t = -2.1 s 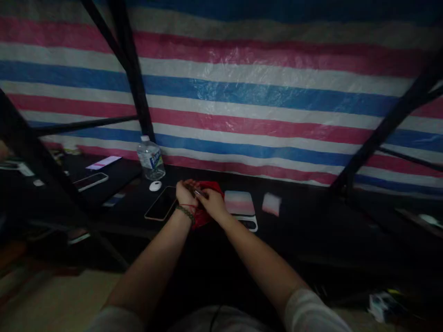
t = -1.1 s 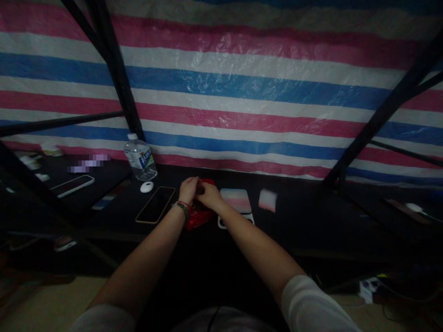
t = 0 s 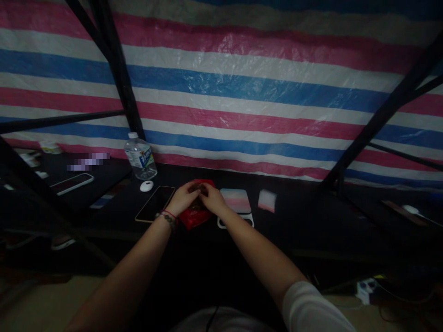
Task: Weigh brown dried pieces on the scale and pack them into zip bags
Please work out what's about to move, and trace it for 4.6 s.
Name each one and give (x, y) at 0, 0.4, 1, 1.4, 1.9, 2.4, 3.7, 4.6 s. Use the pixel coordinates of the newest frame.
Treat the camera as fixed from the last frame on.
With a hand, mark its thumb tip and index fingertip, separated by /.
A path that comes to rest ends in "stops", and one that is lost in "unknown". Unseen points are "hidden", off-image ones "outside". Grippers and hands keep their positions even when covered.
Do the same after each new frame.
small clear measuring cup: (202, 191) (200, 191) (200, 191) (200, 191) (198, 190) (204, 191) (241, 197) (241, 197)
left hand: (200, 192)/(201, 184) (201, 194)/(201, 185) (201, 195)/(201, 184) (201, 195)/(201, 182) (201, 194)/(200, 183) (203, 193)/(200, 182) (204, 204)/(200, 196) (197, 203)/(198, 200)
right hand: (199, 194)/(199, 185) (201, 195)/(200, 183) (201, 195)/(204, 180) (201, 195)/(202, 181) (202, 195)/(198, 182) (202, 195)/(204, 179) (261, 206)/(262, 214) (260, 207)/(260, 215)

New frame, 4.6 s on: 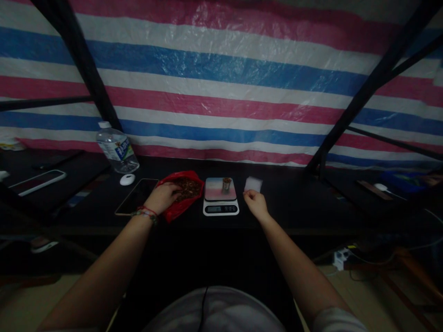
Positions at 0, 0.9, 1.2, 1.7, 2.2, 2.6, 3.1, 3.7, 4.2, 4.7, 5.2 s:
small clear zip bag: hidden hidden hidden hidden hidden hidden (251, 187) (253, 187) (214, 196) (212, 215) (215, 221)
left hand: (181, 193)/(183, 191) (198, 182)/(201, 182) (216, 187)/(218, 187) (215, 183)/(215, 178) (186, 192)/(185, 190) (181, 186)/(184, 186) (184, 188)/(185, 185) (190, 195)/(193, 194) (208, 204)/(206, 190) (208, 206)/(209, 207) (213, 214)/(214, 213)
right hand: (245, 193)/(246, 201) (244, 193)/(246, 201) (244, 193)/(246, 201) (244, 193)/(246, 201) (244, 193)/(246, 201) (244, 193)/(247, 201) (253, 193)/(252, 184) (256, 193)/(252, 195) (225, 192)/(222, 194) (216, 208)/(215, 211) (215, 220)/(214, 223)

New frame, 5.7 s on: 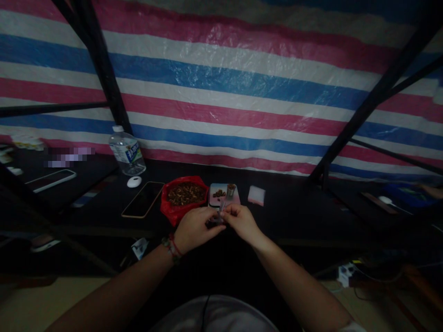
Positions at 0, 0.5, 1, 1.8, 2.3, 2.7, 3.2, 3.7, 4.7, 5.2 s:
small clear measuring cup: (230, 191) (230, 191) (230, 191) (230, 191) (230, 191) (231, 192) (231, 191) (232, 197) (233, 202) (253, 200)
small clear zip bag: (220, 217) (221, 225) (218, 216) (214, 219) (216, 222) (210, 212) (205, 207) (217, 200) (216, 205) (211, 200)
left hand: (223, 227)/(218, 223) (222, 228)/(220, 237) (211, 218)/(208, 228) (219, 232)/(218, 204) (221, 235)/(223, 214) (217, 224)/(215, 205) (214, 214)/(209, 199) (224, 210)/(220, 190) (221, 211)/(218, 196) (216, 204)/(212, 193)
right hand: (220, 214)/(222, 219) (218, 224)/(223, 228) (227, 217)/(226, 219) (219, 218)/(216, 211) (214, 230)/(215, 223) (232, 196)/(234, 187) (228, 193)/(230, 187) (225, 204)/(230, 193) (233, 208)/(227, 188) (251, 206)/(251, 194)

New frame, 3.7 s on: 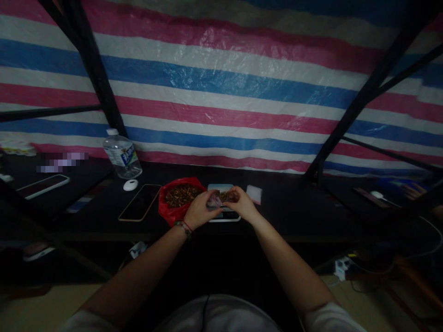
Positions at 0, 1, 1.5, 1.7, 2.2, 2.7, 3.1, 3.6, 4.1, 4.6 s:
small clear measuring cup: (229, 196) (229, 200) (250, 197) (246, 198) stops
left hand: (222, 210)/(217, 191) (219, 211)/(216, 196) (214, 204)/(209, 193) (213, 202)/(208, 192) (213, 203)/(209, 192) (213, 203)/(208, 193) (214, 204)/(210, 193) (214, 203)/(211, 194) (214, 202)/(210, 194) (213, 201)/(207, 192)
right hand: (222, 204)/(227, 193) (231, 208)/(224, 188) (248, 205)/(249, 193) (240, 197)/(239, 186) (214, 199)/(209, 195) (216, 195)/(212, 194) (218, 194)/(213, 193) (211, 199)/(206, 197) (206, 200)/(205, 196) (218, 195)/(213, 189)

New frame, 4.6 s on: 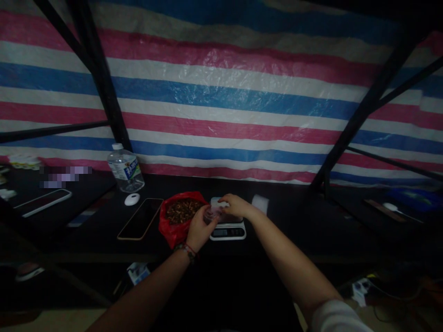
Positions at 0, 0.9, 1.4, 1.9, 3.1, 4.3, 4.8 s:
small clear zip bag: (213, 215) (210, 217) (192, 207) (187, 206) (222, 223) (221, 221) (233, 226)
left hand: (217, 217)/(211, 206) (216, 219)/(213, 207) (197, 203)/(193, 197) (193, 202)/(189, 195) (224, 234)/(224, 225) (221, 230)/(220, 222) (221, 229)/(225, 226)
right hand: (222, 209)/(217, 203) (212, 215)/(208, 214) (221, 212)/(217, 210) (207, 212)/(204, 214) (230, 217)/(230, 216) (226, 228)/(223, 222) (228, 226)/(226, 213)

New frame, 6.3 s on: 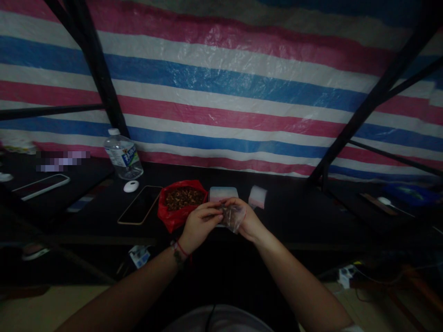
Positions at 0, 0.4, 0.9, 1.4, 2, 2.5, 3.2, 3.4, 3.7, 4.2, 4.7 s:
small clear zip bag: (232, 217) (225, 214) (222, 211) (221, 209) (221, 212) (224, 213) (222, 217) (222, 218) (222, 223) (221, 218) (221, 219)
left hand: (222, 217)/(223, 214) (213, 206)/(215, 204) (219, 211)/(220, 207) (216, 208)/(216, 206) (218, 211)/(218, 209) (222, 216)/(219, 206) (216, 209)/(215, 211) (217, 210)/(215, 212) (220, 216)/(219, 217) stops
right hand: (226, 214)/(227, 207) (226, 214)/(226, 209) (225, 209)/(226, 207) (225, 210)/(225, 208) (228, 206)/(227, 200) (230, 206)/(230, 205) (227, 209)/(227, 210) (225, 210)/(226, 213) (221, 215)/(222, 217) stops

